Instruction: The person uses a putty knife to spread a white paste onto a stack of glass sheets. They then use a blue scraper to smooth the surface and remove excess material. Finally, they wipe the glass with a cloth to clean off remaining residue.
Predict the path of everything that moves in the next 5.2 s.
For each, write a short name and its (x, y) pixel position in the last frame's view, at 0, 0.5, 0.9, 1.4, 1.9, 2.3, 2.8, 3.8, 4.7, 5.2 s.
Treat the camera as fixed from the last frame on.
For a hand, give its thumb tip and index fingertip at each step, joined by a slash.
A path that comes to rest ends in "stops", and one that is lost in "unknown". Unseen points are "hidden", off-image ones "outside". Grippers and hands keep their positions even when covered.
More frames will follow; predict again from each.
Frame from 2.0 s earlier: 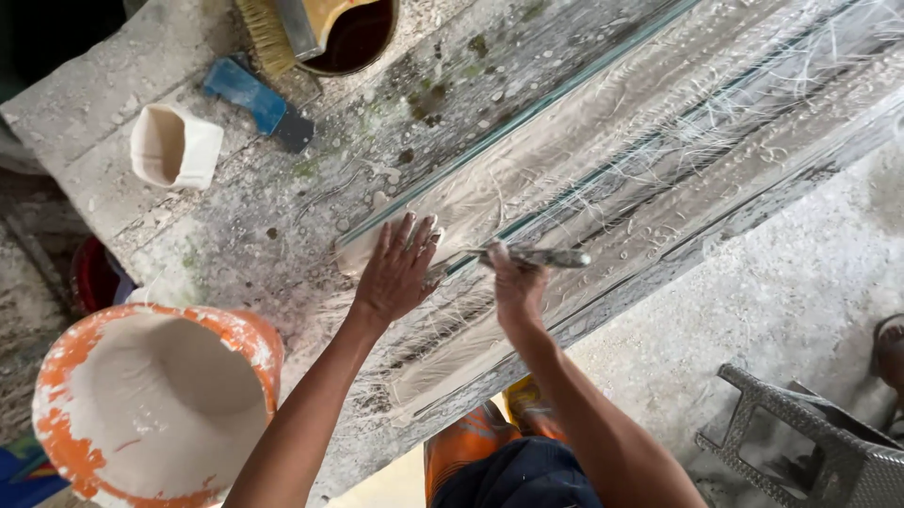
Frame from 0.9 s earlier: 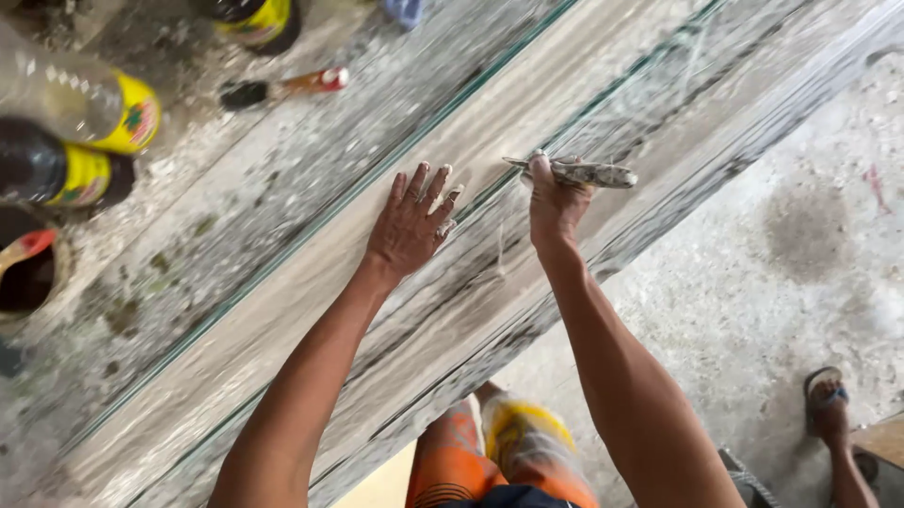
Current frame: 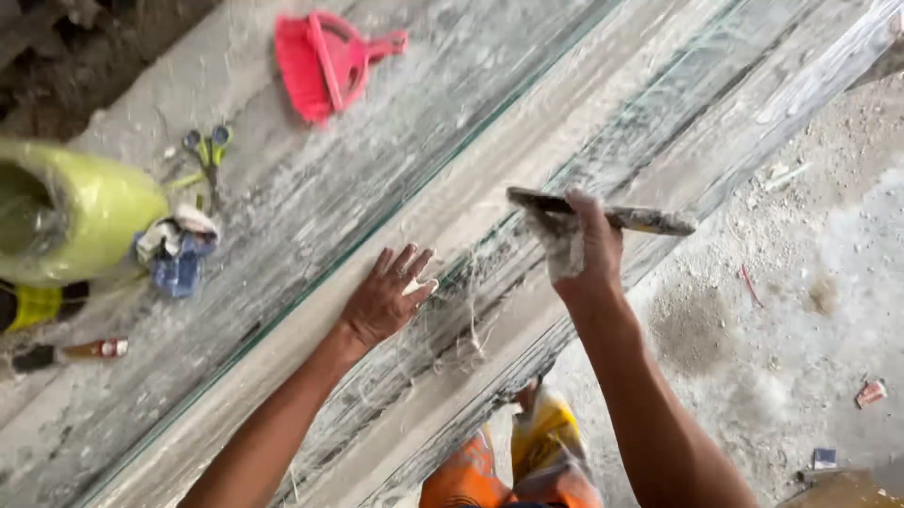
plaster-covered putty knife: (600, 214) (594, 223) (472, 268) (562, 211) (708, 55) outside (667, 87) outside outside outside
left hand: (415, 294)/(431, 278) (467, 227)/(468, 204) (354, 344)/(346, 314) (432, 287)/(440, 244) (557, 154)/(567, 117) (655, 61)/(677, 10) (546, 155)/(541, 133) outside outside outside
right hand: (580, 186)/(574, 194) (575, 202)/(565, 214) (444, 262)/(447, 265) (525, 204)/(538, 201) (681, 41)/(689, 45) outside (643, 77)/(637, 88) outside outside outside

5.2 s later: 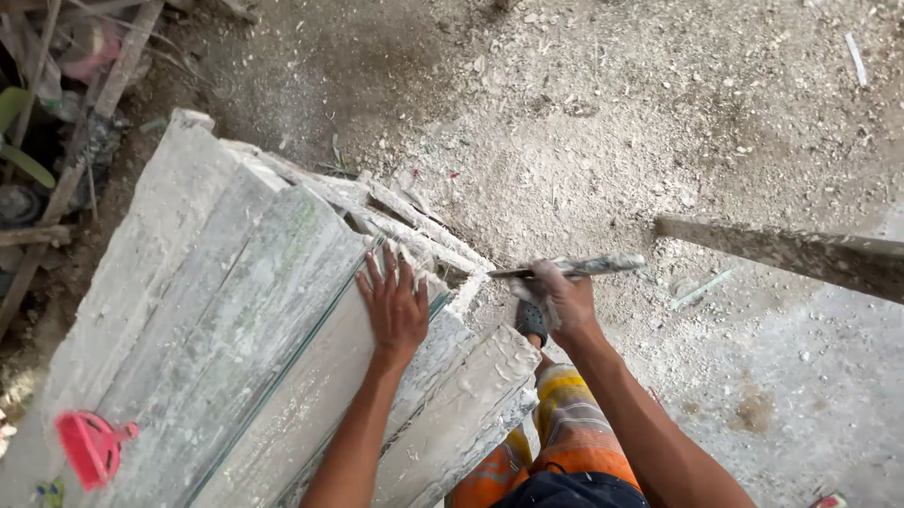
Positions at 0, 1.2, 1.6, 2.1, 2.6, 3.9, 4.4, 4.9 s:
plaster-covered putty knife: (568, 268) (583, 274) (481, 250) (491, 248) (546, 269) (615, 260) (714, 338) (695, 369)
left hand: (425, 280)/(402, 250) (431, 296)/(411, 282) (432, 314)/(411, 282) (378, 352)/(337, 342) (408, 268)/(369, 243) (527, 297)/(531, 291) (474, 240)/(472, 220) (455, 195)/(448, 156)
right hand: (537, 264)/(536, 267) (566, 257)/(553, 267) (458, 248)/(454, 258) (467, 241)/(466, 253) (524, 260)/(521, 270) (609, 233)/(592, 233) (707, 308)/(690, 309) (684, 344)/(673, 354)

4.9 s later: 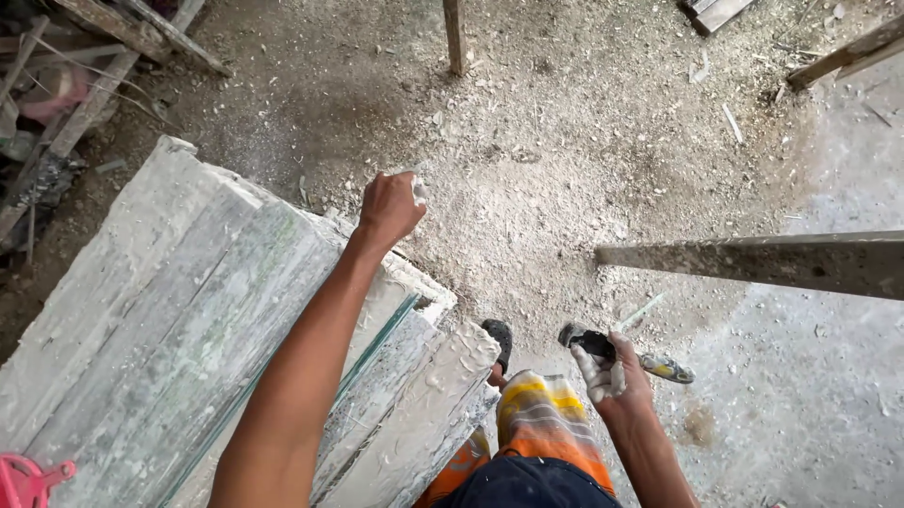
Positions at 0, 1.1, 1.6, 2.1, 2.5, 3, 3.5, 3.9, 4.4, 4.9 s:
plaster-covered putty knife: (626, 354) (587, 304) (636, 248) (455, 269) (392, 334) (345, 388) (350, 385) (350, 406) (277, 469) outside
left hand: (416, 207)/(411, 175) (492, 353)/(467, 318) (496, 329)/(456, 308) (472, 369)/(438, 351) (393, 445)/(355, 467) (491, 346)/(439, 342) (391, 459)/(357, 487) (471, 380)/(430, 375) (420, 432)/(372, 429) outside
right hand: (615, 333)/(608, 343) (580, 292)/(575, 302) (625, 231)/(616, 244) (448, 294)/(446, 293) (418, 349)/(417, 338) (364, 416)/(367, 411) (360, 402)/(353, 398) (371, 421)/(367, 413) (295, 490)/(299, 475) outside

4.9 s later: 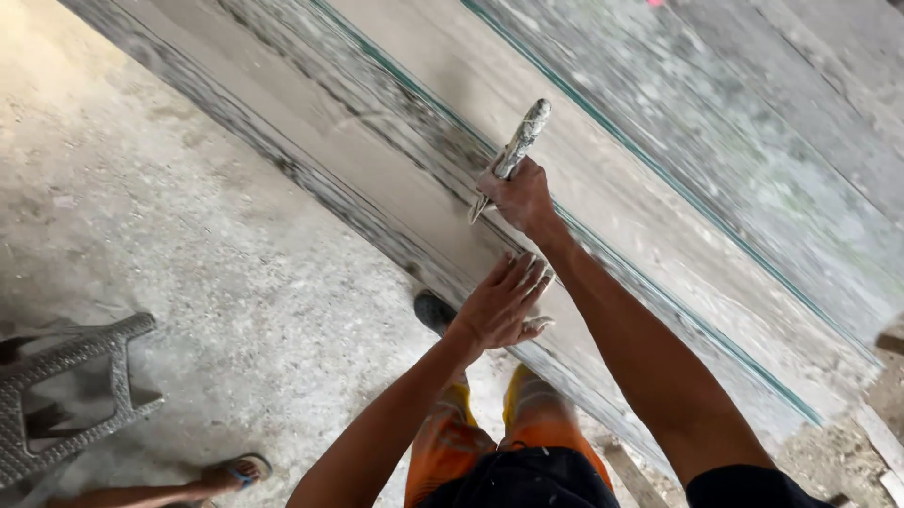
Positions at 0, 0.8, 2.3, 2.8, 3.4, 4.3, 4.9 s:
plaster-covered putty knife: (511, 158) outside outside outside outside outside outside
left hand: (539, 326)/(544, 268) (281, 134)/(280, 65) outside outside outside outside outside
right hand: (480, 175)/(491, 176) outside outside outside outside outside outside

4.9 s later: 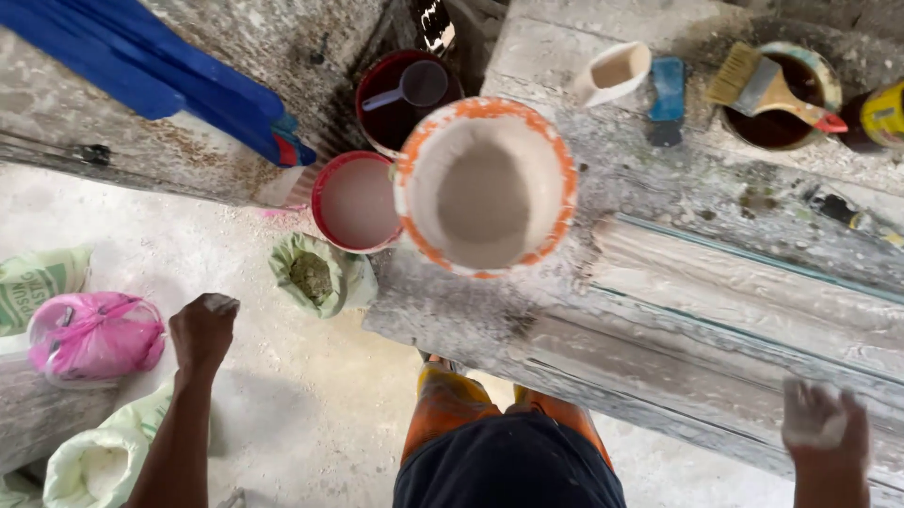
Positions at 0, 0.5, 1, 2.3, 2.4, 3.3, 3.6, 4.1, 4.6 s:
short yellow-green string loop: hidden hidden hidden outside outside (152, 93) (156, 135) (237, 208) (227, 225)
short yellow-green string loop: hidden hidden hidden hidden hidden hidden hidden outside (235, 121)
left hand: (236, 304)/(230, 301) (230, 295)/(222, 274) (302, 258)/(296, 241) (283, 210)/(275, 186) (280, 209)/(273, 186) (129, 103)/(153, 102) (157, 149)/(165, 140) (244, 217)/(238, 204) (233, 228)/(226, 188)
right hand: (836, 393)/(820, 387) outside (628, 432)/(640, 426) outside outside (179, 118)/(191, 123) outside outside (250, 144)/(251, 139)

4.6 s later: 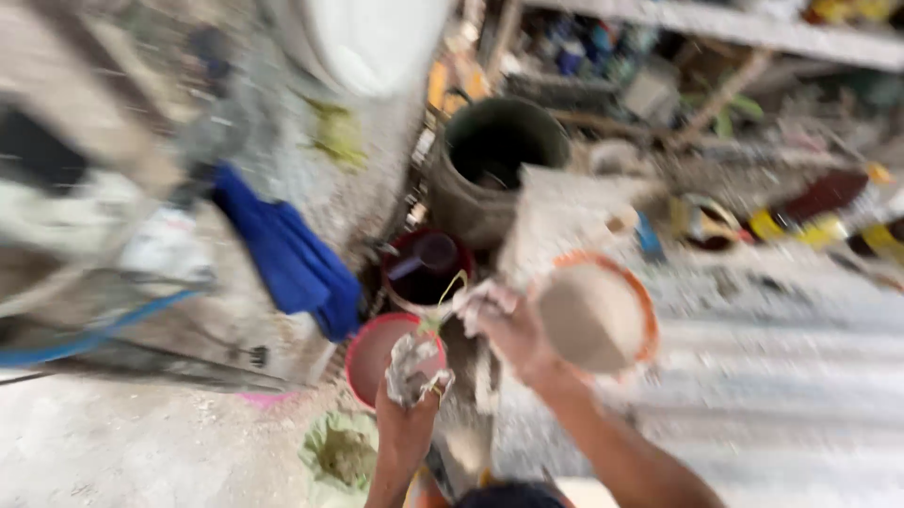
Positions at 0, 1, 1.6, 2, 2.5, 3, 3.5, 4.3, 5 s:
left hand: (436, 385)/(419, 351) (667, 379)/(652, 377) (642, 398)/(629, 395) (632, 357)/(612, 348) (621, 347)/(600, 337) (605, 355)/(604, 350) (635, 341)/(617, 321) (639, 359)/(623, 339) (646, 372)/(623, 339)
right hand: (470, 306)/(463, 303) (660, 379)/(654, 358) (645, 391)/(630, 361) (638, 351)/(617, 329) (638, 342)/(642, 336) (621, 345)/(616, 325) (672, 349)/(677, 344) (677, 366)/(667, 341) (666, 380)/(664, 354)

